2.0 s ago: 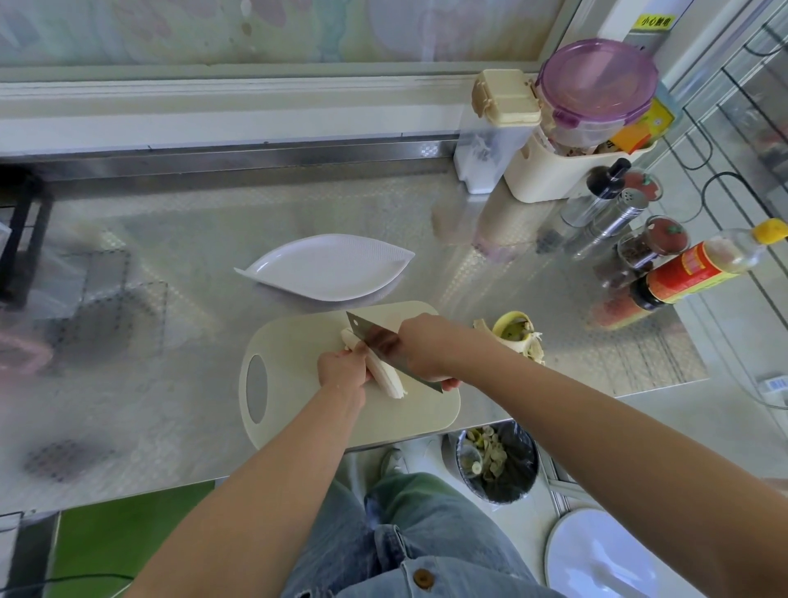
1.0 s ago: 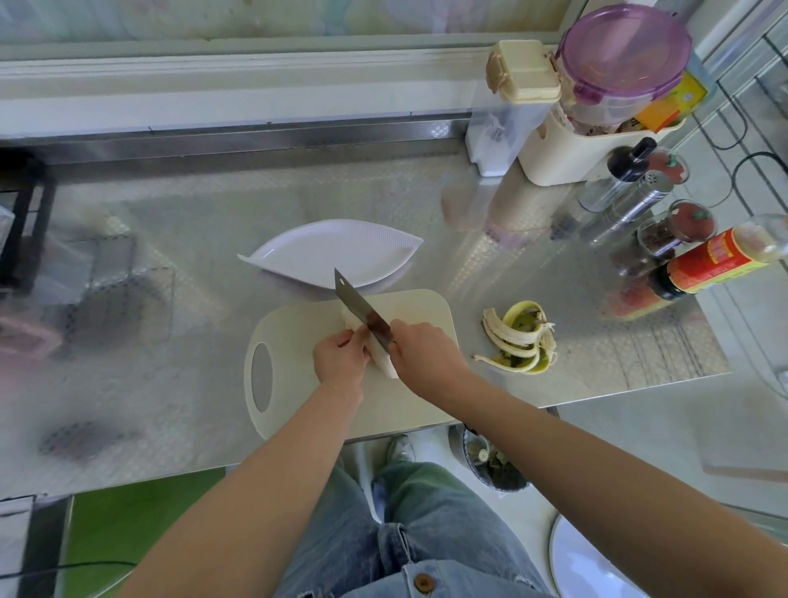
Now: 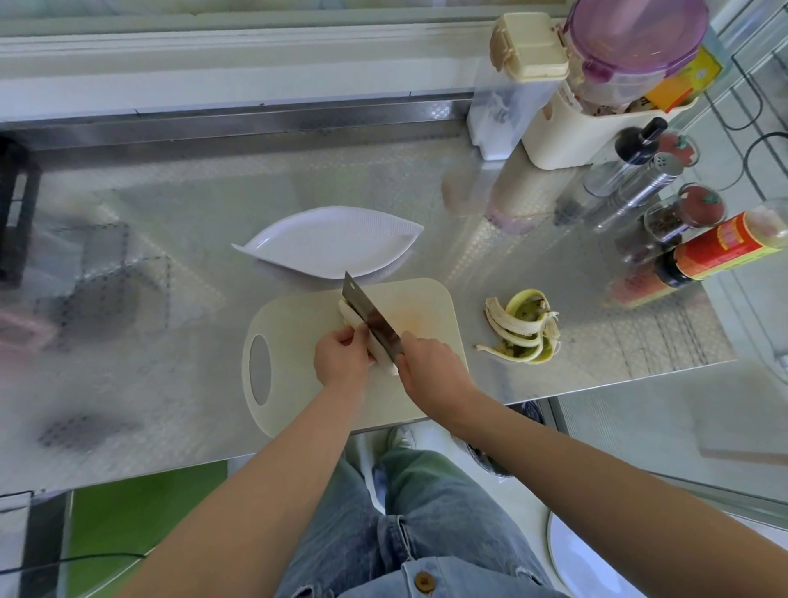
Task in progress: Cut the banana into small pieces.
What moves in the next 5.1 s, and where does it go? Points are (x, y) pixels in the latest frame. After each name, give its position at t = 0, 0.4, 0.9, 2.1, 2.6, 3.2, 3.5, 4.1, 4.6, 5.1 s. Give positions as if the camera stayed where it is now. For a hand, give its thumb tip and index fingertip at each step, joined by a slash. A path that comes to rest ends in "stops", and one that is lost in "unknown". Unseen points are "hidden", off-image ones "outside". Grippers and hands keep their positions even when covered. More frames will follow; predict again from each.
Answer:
steel cleaver: (372, 318) (372, 316) (388, 334) (392, 338) (396, 346) (391, 344) (386, 342) (395, 342) (419, 322) (408, 309)
peeled banana: (372, 345) (373, 344) (377, 346) (379, 346) (380, 348) (376, 344) (372, 344) (382, 352) (356, 368) (355, 367)
left hand: (366, 324)/(375, 332) (365, 325)/(371, 329) (362, 328)/(368, 329) (371, 328)/(369, 331) (371, 325)/(369, 330) (365, 315)/(357, 327) (358, 318)/(346, 325) (390, 336)/(366, 350) (340, 345)/(330, 349) (351, 298)/(343, 308)
right hand: (404, 351)/(399, 352) (405, 348)/(402, 349) (423, 360)/(419, 356) (432, 364)/(422, 356) (434, 380)/(423, 368) (428, 373)/(422, 369) (419, 373)/(417, 369) (417, 370)/(426, 379) (441, 348)/(454, 361) (437, 333)/(444, 346)

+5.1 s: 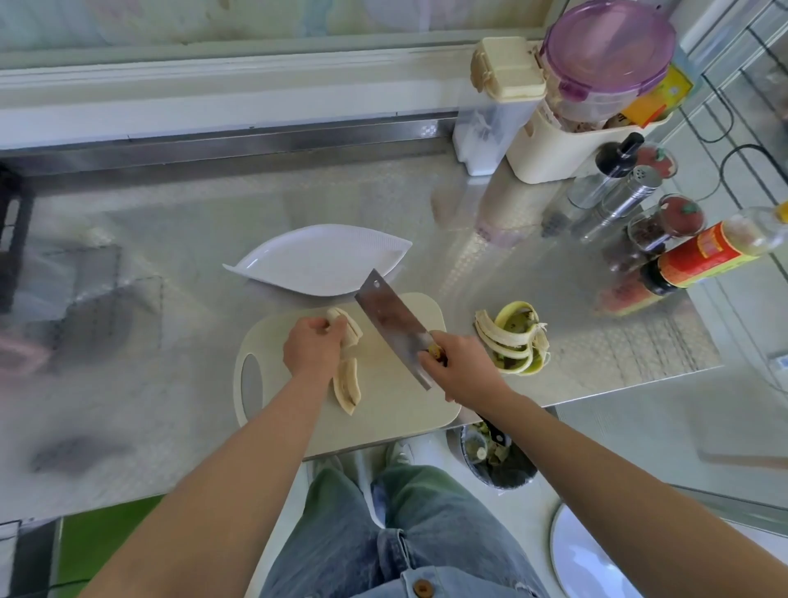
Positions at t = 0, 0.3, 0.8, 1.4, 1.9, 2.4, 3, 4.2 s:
steel cleaver: (398, 325) (375, 325) (366, 324) (359, 328) (366, 330) (391, 328) (422, 306) (437, 316)
peeled banana: (347, 385) (347, 385) (347, 385) (347, 385) (347, 385) (350, 394) (383, 350) (384, 372)
short split banana piece: (346, 325) (344, 328) (342, 330) (340, 332) (347, 337) (356, 329) (367, 319) hidden
short pale banana piece: hidden hidden hidden hidden (330, 324) (344, 335) hidden hidden
left hand: (341, 315)/(334, 326) (342, 317)/(335, 329) (341, 317)/(337, 331) (336, 322)/(335, 331) (347, 321)/(325, 325) (373, 349)/(328, 332) (356, 363)/(351, 328) (355, 363)/(365, 341)
right hand: (426, 348)/(434, 361) (402, 346)/(410, 355) (394, 345)/(396, 354) (385, 349)/(385, 354) (395, 351)/(398, 360) (421, 354)/(435, 365) (440, 335)/(452, 348) (453, 344)/(466, 359)

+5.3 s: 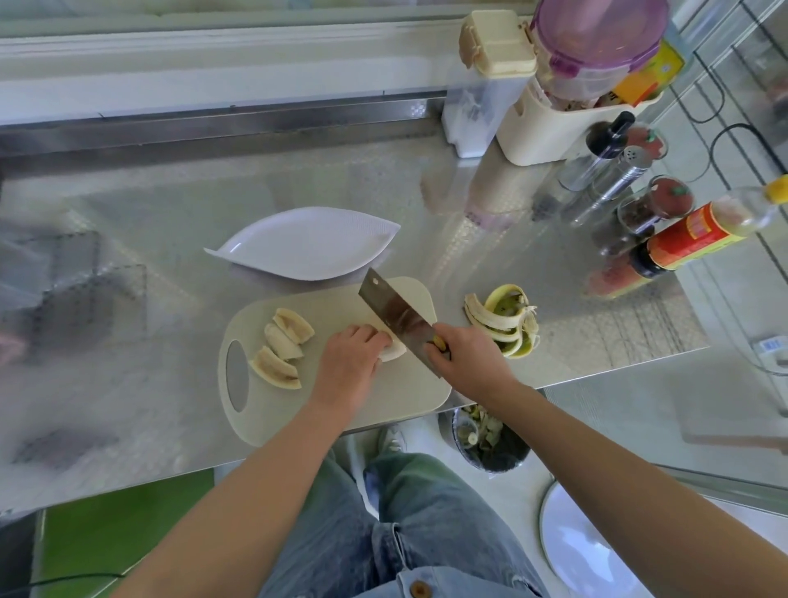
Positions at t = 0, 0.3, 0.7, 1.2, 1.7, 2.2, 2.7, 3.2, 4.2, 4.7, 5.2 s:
steel cleaver: (400, 317) (394, 318) (389, 323) (382, 318) (373, 323) (375, 321) (370, 325) (372, 324) (371, 326) (370, 325) (375, 319)
right hand: (428, 341)/(438, 351) (426, 338)/(436, 348) (421, 344)/(428, 352) (413, 343)/(424, 351) (404, 350)/(411, 355) (409, 343)/(416, 350) (401, 350)/(408, 358) (405, 347)/(413, 354) (406, 347)/(412, 349) (404, 345)/(406, 349) (406, 348)/(414, 354)

